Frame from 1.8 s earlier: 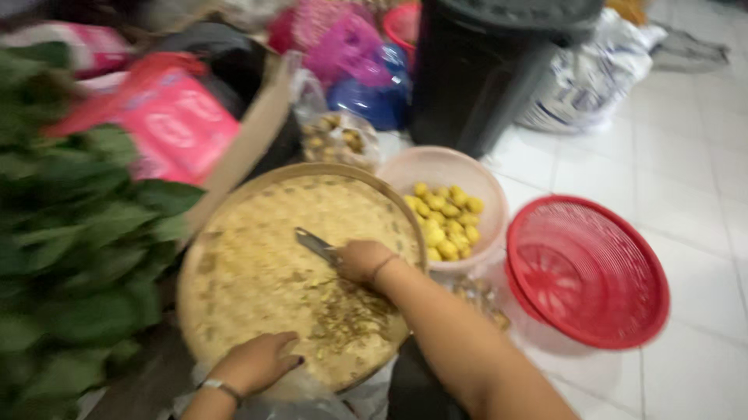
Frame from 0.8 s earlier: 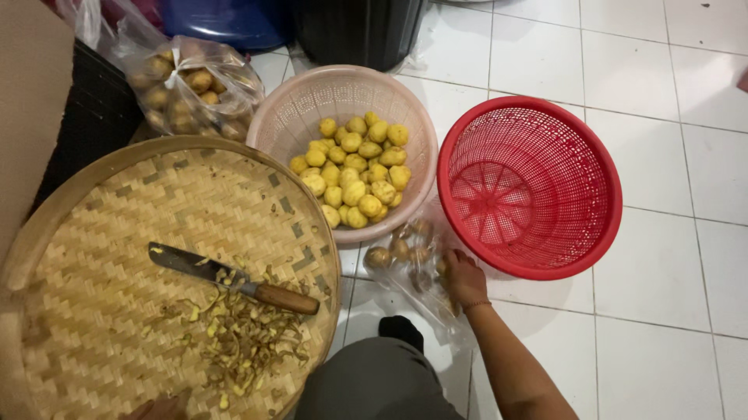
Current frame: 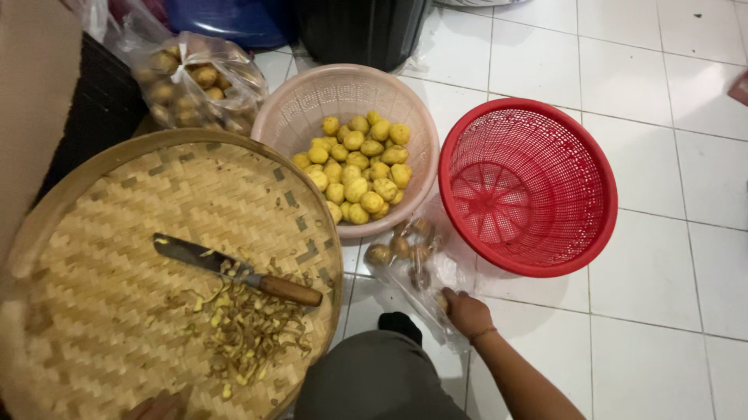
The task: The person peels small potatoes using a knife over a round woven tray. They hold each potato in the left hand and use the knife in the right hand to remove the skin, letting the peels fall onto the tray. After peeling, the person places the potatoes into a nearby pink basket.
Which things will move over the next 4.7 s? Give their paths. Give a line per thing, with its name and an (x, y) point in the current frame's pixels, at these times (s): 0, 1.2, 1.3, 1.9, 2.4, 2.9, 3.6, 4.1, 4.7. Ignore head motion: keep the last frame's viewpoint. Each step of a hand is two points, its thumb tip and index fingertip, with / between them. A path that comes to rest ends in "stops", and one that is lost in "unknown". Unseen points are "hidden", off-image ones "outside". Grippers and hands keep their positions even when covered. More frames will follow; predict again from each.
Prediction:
knife with wooden handle: (237, 270) (237, 270) (237, 270) (237, 270) (237, 270) (237, 270) (237, 270) (206, 303) (225, 315)
small potato: hidden (308, 322) (306, 318) (260, 346) (253, 352) (247, 362) hidden hidden (150, 409)
small potato: hidden hidden (342, 312) (320, 333) stops
small potato: hidden hidden hidden hidden hidden hidden (243, 413) outside outside
left hand: outside/(171, 387) (321, 358)/(300, 296) (314, 355)/(297, 302) (270, 375)/(259, 326) (271, 381)/(256, 333) (254, 404)/(243, 346) (247, 414)/(244, 405) outside/(241, 406) outside/(149, 393)
right hand: (448, 302)/(443, 289) (314, 321)/(298, 291) (336, 298)/(317, 265) (433, 267)/(435, 253) (414, 277)/(421, 251) (425, 281)/(442, 256) (342, 328)/(345, 280) (206, 327)/(196, 296) (244, 337)/(223, 308)

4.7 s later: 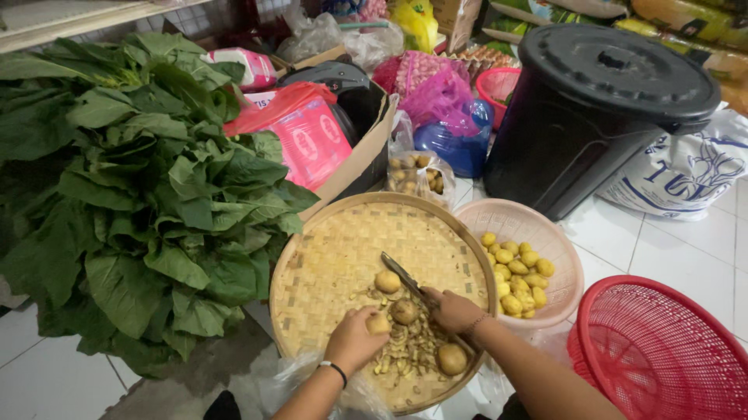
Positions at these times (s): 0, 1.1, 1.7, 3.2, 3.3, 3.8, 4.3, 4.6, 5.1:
knife with wooden handle: (418, 292) (368, 281) (340, 303) (329, 325) (328, 324) (333, 318) stops
small potato: (378, 323) (359, 292) hidden (362, 296) stops
left hand: (387, 335)/(377, 313) (339, 274)/(362, 280) (349, 271)/(360, 274) (336, 281)/(349, 273) (337, 281)/(353, 276) (340, 282)/(359, 282) (338, 278)/(361, 276) (346, 279)/(367, 280) (348, 285)/(365, 282)
right hand: (434, 311)/(421, 285) (411, 301)/(391, 282) (383, 317)/(379, 283) (376, 335)/(373, 300) (376, 334)/(374, 300) (380, 330)/(379, 299) (380, 330)/(376, 295) (375, 327)/(376, 301) (379, 327)/(378, 295)

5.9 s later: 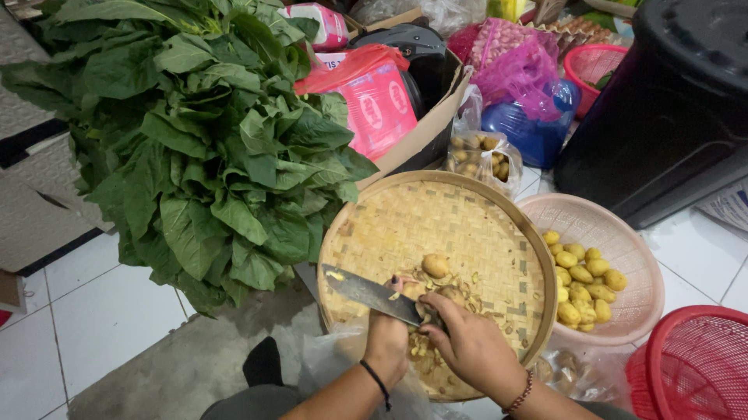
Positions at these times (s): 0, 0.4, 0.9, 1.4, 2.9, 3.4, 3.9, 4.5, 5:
knife with wooden handle: (401, 308) (403, 304) (406, 302) (446, 292) (397, 312) (399, 312) (399, 310) (402, 306) (405, 304)
small potato: (410, 306) (412, 319) (415, 323) (405, 304) (404, 300) (406, 299) (407, 300) (411, 309) (413, 319)
right hand: (425, 332)/(426, 296) (430, 328)/(431, 298) (436, 326)/(435, 294) (457, 298)/(446, 284) (426, 338)/(428, 309) (427, 338)/(425, 305) (427, 336)/(426, 300) (427, 331)/(426, 299) (430, 329)/(430, 297)

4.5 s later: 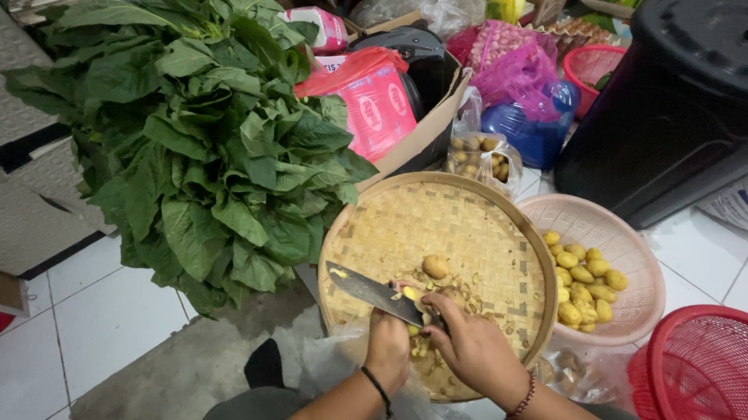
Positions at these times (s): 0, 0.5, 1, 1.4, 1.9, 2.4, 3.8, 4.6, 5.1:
knife with wooden handle: (402, 307) (406, 305) (408, 304) (414, 301) (426, 286) (399, 312) (408, 302) (402, 308) (402, 309)
small potato: (411, 310) (414, 320) (417, 327) (423, 331) (415, 311) (404, 297) (416, 322) (406, 305) (405, 301)
left hand: (393, 288)/(412, 290) (398, 294)/(417, 293) (403, 296)/(421, 294) (405, 303)/(427, 308) (397, 289)/(408, 291) (386, 284)/(396, 285) (391, 292)/(405, 285) (385, 284)/(399, 287) (383, 285)/(396, 286)
right hand: (427, 332)/(426, 300) (430, 329)/(431, 298) (432, 327)/(434, 299) (437, 320)/(439, 302) (450, 305)/(452, 279) (428, 337)/(424, 298) (433, 324)/(435, 301) (427, 332)/(425, 299) (428, 334)/(424, 300)

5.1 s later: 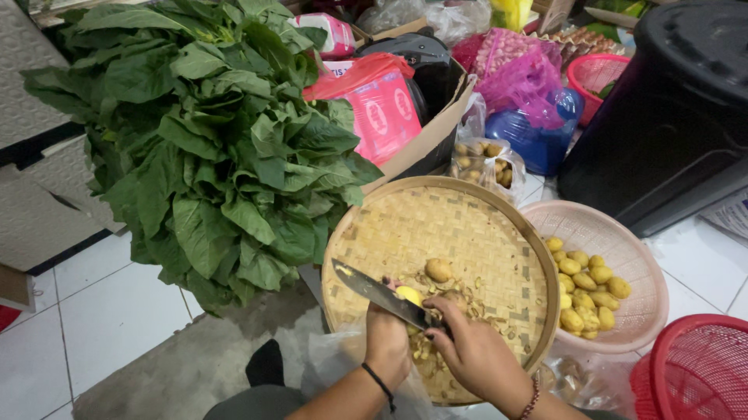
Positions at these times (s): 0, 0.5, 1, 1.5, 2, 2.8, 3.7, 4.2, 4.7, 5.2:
knife with wooden handle: (406, 309) (407, 308) (407, 304) (404, 304) (411, 302) (403, 307) (430, 289) (399, 315) (398, 314) (400, 305)
small potato: (409, 302) (408, 304) (414, 310) (412, 313) (415, 325) (413, 317) (419, 311) (405, 295) (409, 300) (413, 304)
left hand: (388, 285)/(400, 287) (388, 288)/(399, 285) (390, 293)/(399, 282) (392, 290)/(402, 287) (401, 298)/(412, 288) (406, 287)/(414, 293) (408, 292)/(422, 296) (387, 280)/(398, 283) (394, 289)/(397, 293) (398, 298)/(399, 295)
right hand: (431, 334)/(428, 301) (430, 332)/(426, 300) (426, 327)/(431, 304) (430, 329)/(432, 304) (434, 325)/(437, 303) (429, 332)/(432, 309) (454, 312)/(444, 292) (426, 341)/(425, 293) (424, 340)/(426, 299) (424, 328)/(429, 306)

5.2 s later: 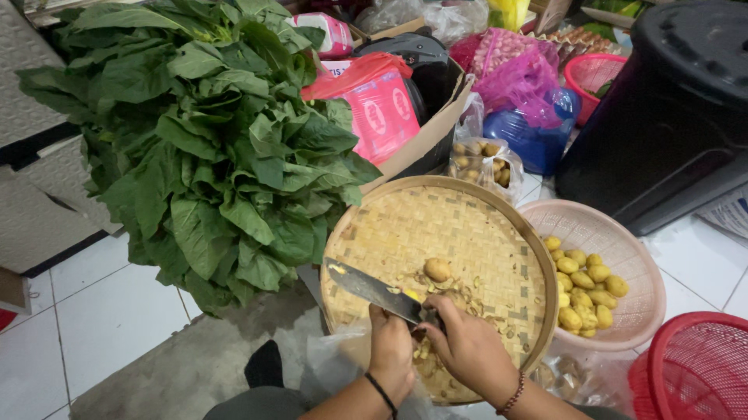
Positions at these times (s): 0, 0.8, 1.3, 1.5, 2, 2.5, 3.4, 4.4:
knife with wooden handle: (400, 304) (399, 308) (400, 308) (402, 305) (396, 311) (395, 314) (398, 313) (443, 297)
right hand: (424, 327)/(429, 305) (424, 334)/(425, 300) (430, 335)/(431, 302) (429, 333)/(433, 305) (424, 337)/(427, 300) (426, 340)/(427, 309) (429, 341)/(428, 306) (455, 310)/(447, 277)

